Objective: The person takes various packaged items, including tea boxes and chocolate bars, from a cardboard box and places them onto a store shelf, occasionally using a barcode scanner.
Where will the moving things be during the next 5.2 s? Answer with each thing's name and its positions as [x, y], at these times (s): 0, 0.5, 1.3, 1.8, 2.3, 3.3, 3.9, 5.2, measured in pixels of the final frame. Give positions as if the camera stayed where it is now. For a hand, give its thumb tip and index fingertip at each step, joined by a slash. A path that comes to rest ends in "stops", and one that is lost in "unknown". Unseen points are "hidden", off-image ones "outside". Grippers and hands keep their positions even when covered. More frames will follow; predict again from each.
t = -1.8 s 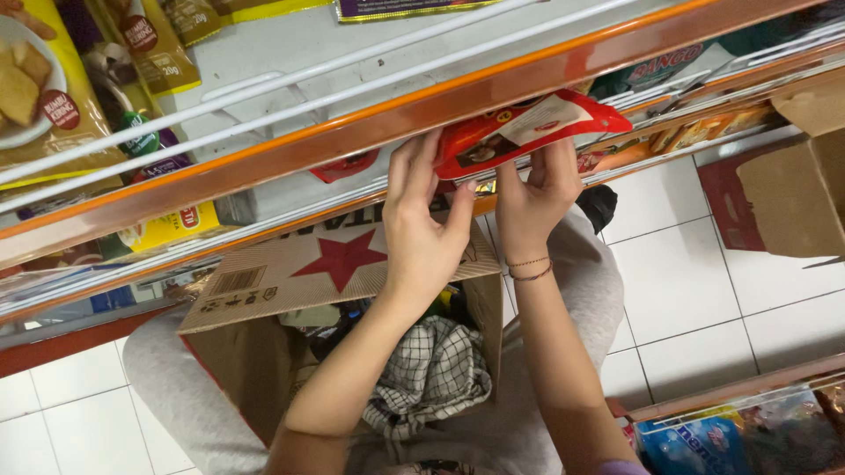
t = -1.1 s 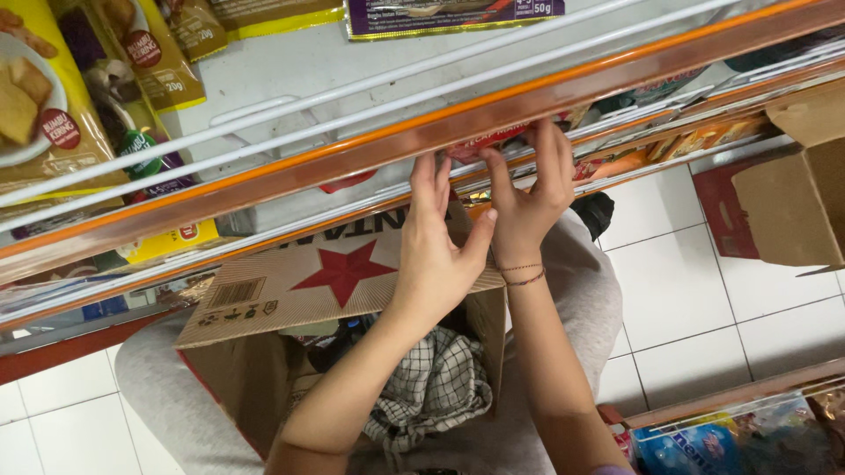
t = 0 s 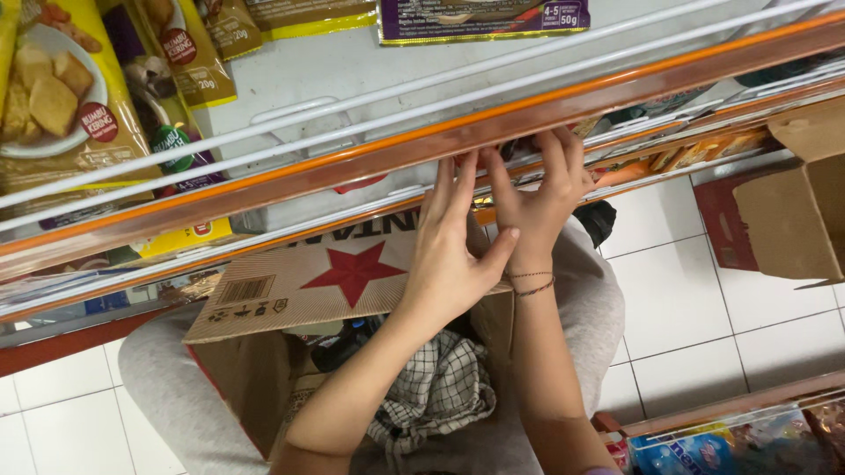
red sauce pouch: [499, 149] [196, 239] stops
black barcode scanner: [339, 347] [339, 347] [369, 349] [305, 360] [263, 405] [241, 430] [267, 445] [262, 440]
white checkered cloth: [438, 389] [438, 389] [385, 447] [429, 389] [437, 374] stops
pale green cloth: [293, 319] [293, 319] [293, 319] [293, 319] [293, 319] [285, 425] outside outside
brown Safari chocolate packet: hidden hidden [370, 306] [370, 306] [325, 348] outside stops
left hand: [515, 233]/[466, 146] [509, 228]/[495, 182] [357, 382]/[345, 334] [318, 384]/[287, 344] [274, 427]/[293, 411] [288, 460]/[276, 442] outside/[276, 457] [280, 474]/[247, 446]
right hand: [487, 152]/[532, 128] [512, 168]/[538, 146] [380, 441]/[398, 381] [455, 407]/[435, 386] [369, 344]/[361, 307] [370, 370]/[349, 335] [318, 295]/[331, 285] [300, 246]/[317, 232]

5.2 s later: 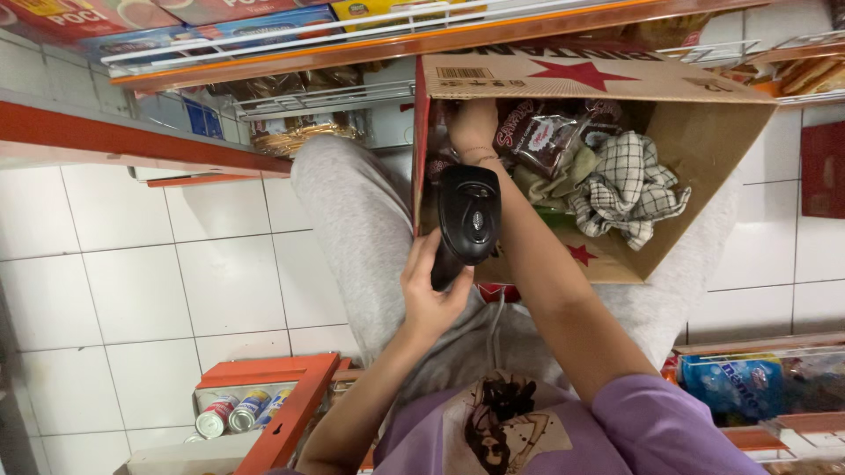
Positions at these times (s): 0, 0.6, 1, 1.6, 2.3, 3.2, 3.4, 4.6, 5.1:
black barcode scanner: [466, 220] [468, 219] [467, 204] [472, 202] [480, 184] [447, 206] stops
long red Teh Poci tea box: hidden hidden [448, 112] [485, 131] [609, 174] [342, 69] [295, 48] outside [260, 2]
left hand: [467, 262]/[445, 228] [470, 264]/[448, 230] [478, 258]/[447, 214] [473, 262]/[449, 218] [482, 237]/[476, 192] [283, 146]/[219, 114] [236, 122]/[179, 95] [184, 34]/[132, 18] [175, 27]/[127, 11]
right hand: [442, 99]/[461, 88] [444, 122]/[463, 81] [451, 134]/[472, 84] [496, 163]/[515, 110] [628, 226]/[686, 164] [404, 104]/[419, 17] [360, 81]/[365, 5] outside [323, 4]/outside

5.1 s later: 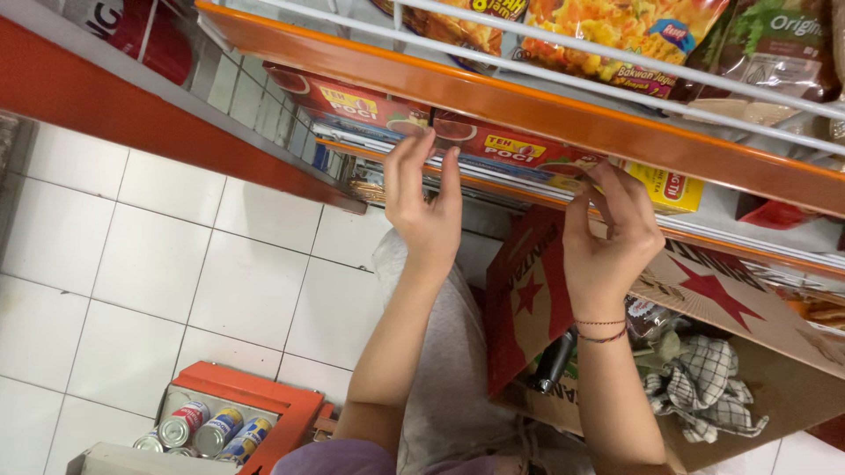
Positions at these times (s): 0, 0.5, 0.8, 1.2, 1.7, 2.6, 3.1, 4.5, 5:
long red Teh Poci tea box: [515, 149] [511, 145] [506, 128] stops
small red Teh Poci tea box: hidden hidden hidden hidden hidden [636, 304] [726, 391] [694, 183] [655, 161]
left hand: [451, 150]/[430, 132] [461, 164]/[433, 133] [481, 227]/[477, 205] [617, 404]/[635, 394] [607, 234]/[604, 225] [606, 309]/[602, 297] [674, 420]/[726, 409] [596, 234]/[599, 193] [576, 206]/[579, 161]
right hand: [584, 191]/[598, 164] [583, 200]/[599, 169] [619, 223]/[641, 192] [754, 355]/[768, 345] [713, 392]/[719, 379] [671, 367]/[673, 351] [688, 396]/[742, 357] [659, 197]/[716, 164] [646, 171]/[677, 163]

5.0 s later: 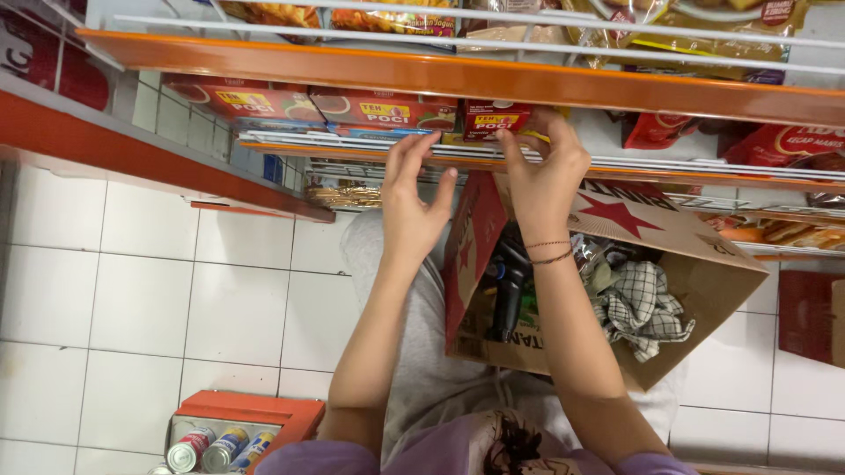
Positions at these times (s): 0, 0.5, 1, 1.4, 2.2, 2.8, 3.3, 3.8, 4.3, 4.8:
black barcode scanner: [510, 284] [510, 284] [510, 284] [513, 288] [502, 301] [506, 298] [514, 239] [504, 239] [512, 243] [512, 243]
brown Safari chocolate packet: [588, 253] [588, 253] [588, 253] [588, 253] [588, 253] [573, 259] [662, 313] [678, 326] [690, 326] [689, 328]
brown Safari chocolate packet: hidden hidden hidden hidden hidden hidden [569, 250] [569, 250] [575, 254] [548, 255]
left hand: [451, 173]/[438, 133] [447, 172]/[440, 142] [454, 198]/[454, 175] [513, 313]/[520, 304] [524, 348]/[492, 296] [518, 339]/[500, 295] [536, 258]/[504, 218] [536, 260]/[532, 228] [578, 259]/[564, 236] [544, 273]/[525, 231]
right hand: [503, 132]/[525, 119] [504, 121]/[524, 109] [505, 124]/[531, 101] [622, 248]/[647, 230] [591, 303]/[595, 292] [558, 282]/[588, 246] [665, 331]/[646, 314] [661, 343]/[662, 321] [669, 340]/[678, 321] [677, 343]/[674, 321]

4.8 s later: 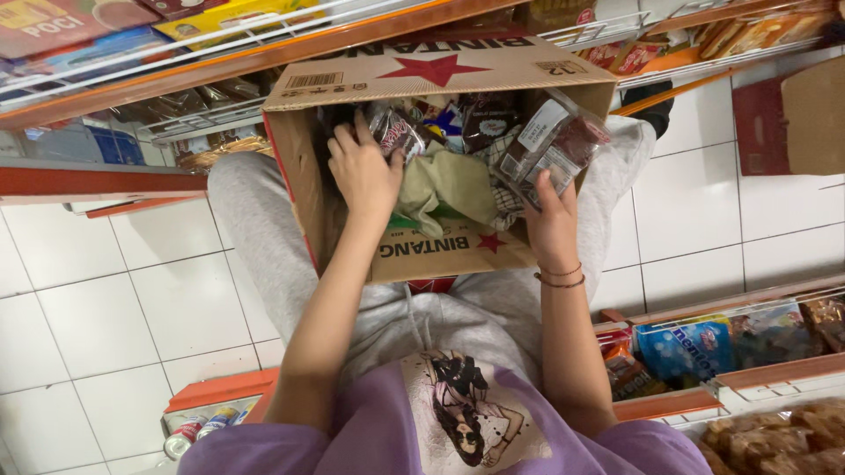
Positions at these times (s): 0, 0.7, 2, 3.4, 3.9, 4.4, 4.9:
white checkered cloth: [507, 191] [507, 191] [507, 191] [507, 191] [592, 167] [836, 223] [682, 267]
pale green cloth: [446, 189] [419, 168] [444, 192] [490, 196] [458, 187] stops
brown Safari chocolate packet: [551, 149] [562, 180] [555, 189] [628, 177] [645, 184] [590, 167] [558, 159]
left hand: [400, 154]/[358, 115] [400, 187]/[383, 172] [416, 198]/[411, 160] [455, 224]/[483, 204] [511, 186]/[536, 133] [578, 273]/[602, 208] [556, 277]/[583, 259]
right hand: [545, 171]/[541, 149] [573, 169]/[577, 140] [646, 166]/[602, 116] [726, 177]/[669, 121] [709, 189]/[685, 155] [629, 188]/[573, 149] [616, 193]/[551, 160]

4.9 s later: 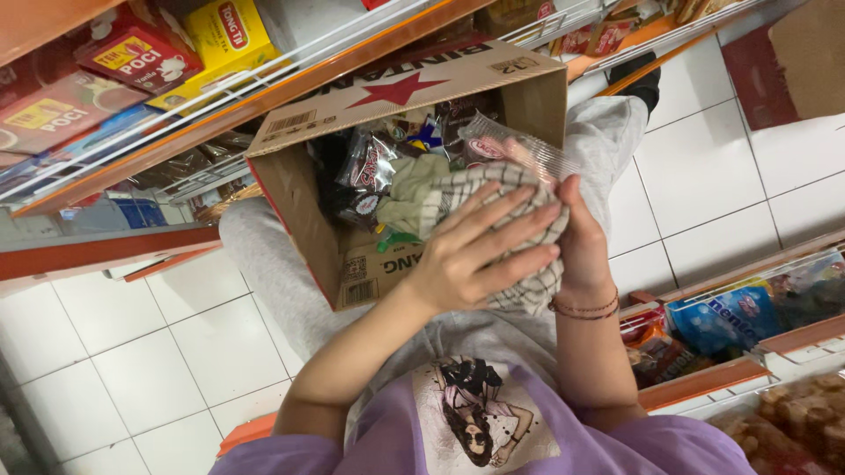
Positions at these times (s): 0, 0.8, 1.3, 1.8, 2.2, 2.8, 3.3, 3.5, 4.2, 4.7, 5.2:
black barcode scanner: [331, 169] [331, 169] [331, 169] [331, 169] [331, 169] [331, 169] [327, 150] [329, 147] [368, 206] [431, 264] [453, 294]
white checkered cloth: [502, 231] [432, 191] [490, 234] [474, 241] [455, 203] [374, 221] stops
brown Safari chocolate packet: [518, 156] [505, 182] [518, 145] [540, 157] [558, 166] [476, 174] [475, 164] [473, 166] [492, 183] [516, 159] [520, 163]
left hand: [527, 267]/[549, 247] [449, 235]/[398, 151] [496, 262]/[482, 214] [458, 264]/[456, 249] [469, 246]/[461, 176] [444, 218]/[432, 183] [327, 165]/[321, 161] [345, 157]/[327, 160] [367, 224]/[377, 204] [451, 303]/[438, 279] [463, 331]/[447, 289]
right hand: [577, 179]/[514, 158] [493, 208]/[537, 142] [540, 192]/[499, 159] [608, 159]/[542, 116] [641, 173]/[571, 124] [495, 204]/[484, 172] [489, 189]/[479, 167] [488, 187]/[480, 165] [491, 186]/[453, 177] [540, 197]/[497, 161] [512, 217]/[501, 173]

